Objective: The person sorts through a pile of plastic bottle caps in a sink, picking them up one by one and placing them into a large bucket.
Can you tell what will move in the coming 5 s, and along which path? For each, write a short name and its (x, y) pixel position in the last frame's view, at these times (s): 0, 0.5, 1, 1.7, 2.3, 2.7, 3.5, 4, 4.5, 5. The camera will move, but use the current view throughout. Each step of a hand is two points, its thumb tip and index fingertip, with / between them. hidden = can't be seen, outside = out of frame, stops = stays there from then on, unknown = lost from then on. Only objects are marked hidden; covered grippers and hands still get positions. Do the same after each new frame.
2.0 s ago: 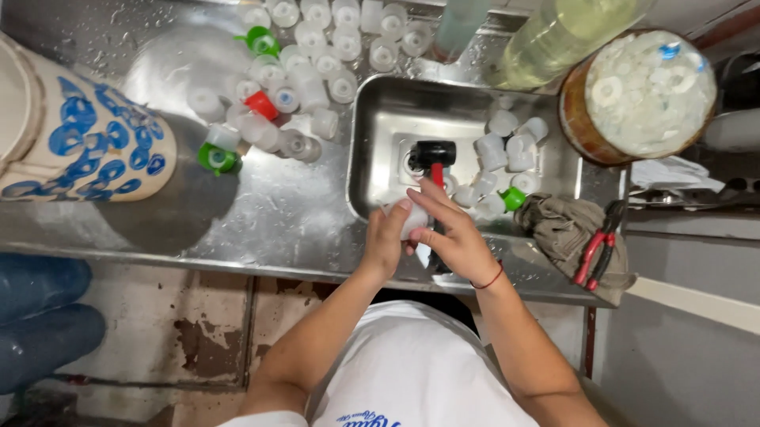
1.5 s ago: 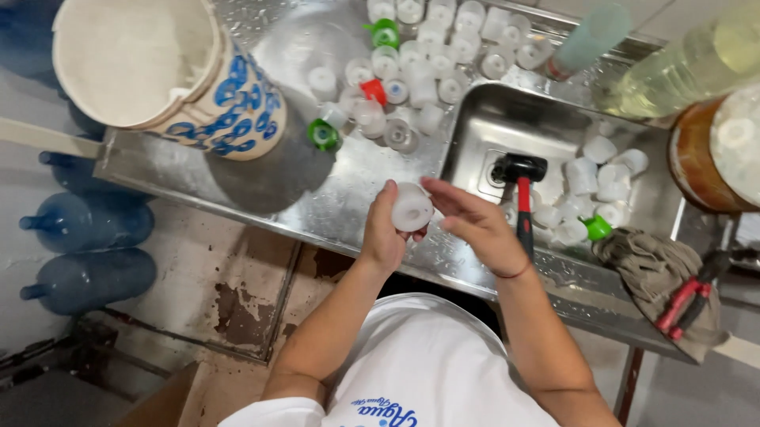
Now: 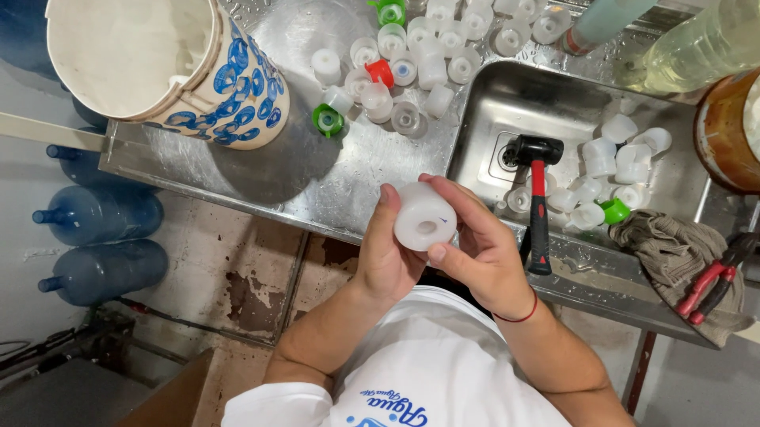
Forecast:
translucent white bottle cap: (424, 218) (437, 225) (388, 196) hidden hidden hidden hidden (169, 73) stops
translucent white bottle cap: (598, 157) (598, 157) (598, 157) (598, 157) (596, 161) (589, 203) (564, 201) (462, 213) (400, 184) (144, 7)
left hand: (385, 186)/(437, 197) (452, 257)/(412, 229) (412, 220)/(364, 193) (548, 204)/(548, 187) (591, 167)/(568, 148) (570, 206)/(555, 200) (549, 178)/(562, 202) (460, 186)/(472, 209) (378, 165)/(415, 185) (160, 71)/(70, 45)
right hand: (428, 248)/(438, 181) (454, 241)/(475, 219) (493, 242)/(500, 222) (639, 280)/(641, 271) outside outside (565, 213)/(582, 194) (463, 209)/(464, 193) (445, 208)/(446, 173) (521, 269)/(511, 257)

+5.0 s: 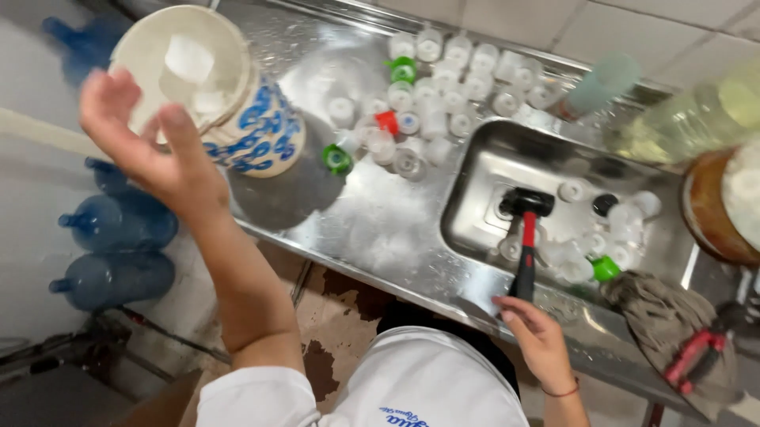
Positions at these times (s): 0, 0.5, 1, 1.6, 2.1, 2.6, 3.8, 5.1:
translucent white bottle cap: (571, 190) (571, 190) (590, 217) (557, 256) (511, 256) (421, 246) hidden hidden
left hand: (193, 106)/(128, 81) (567, 219)/(566, 205) (571, 231)/(567, 228) (549, 255)/(549, 257) (503, 242)/(504, 262) (429, 236)/(439, 248) (564, 257)/(567, 248) (536, 250)/(548, 265)
right hand: (507, 315)/(499, 302) (618, 343)/(614, 326) outside (702, 237)/(702, 220) (506, 270)/(525, 265) (419, 253)/(423, 235) (600, 354)/(590, 344) outside

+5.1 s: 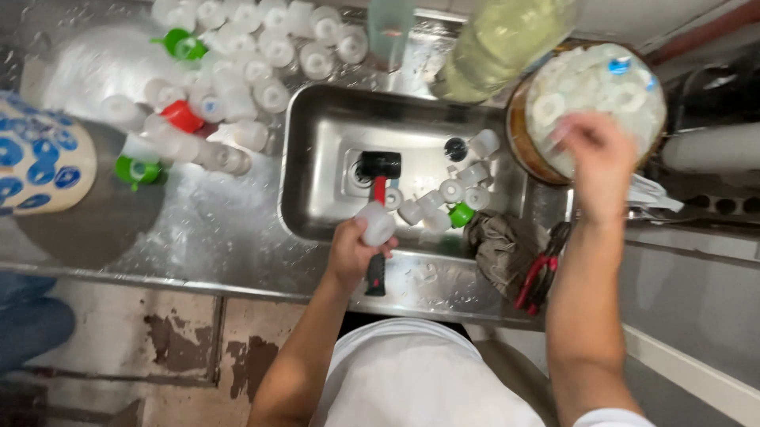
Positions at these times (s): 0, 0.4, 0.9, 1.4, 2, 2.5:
translucent white bottle cap: (375, 224) (323, 245) (200, 265) outside hidden hidden
left hand: (364, 220)/(383, 230) (346, 210)/(365, 232) (252, 219)/(275, 227) outside (400, 193)/(402, 178) (472, 152)/(463, 153)
right hand: (553, 132)/(553, 130) (347, 249)/(367, 216) (236, 250)/(233, 228) (290, 282)/(285, 269) (393, 298)/(388, 289) (533, 259)/(530, 248)

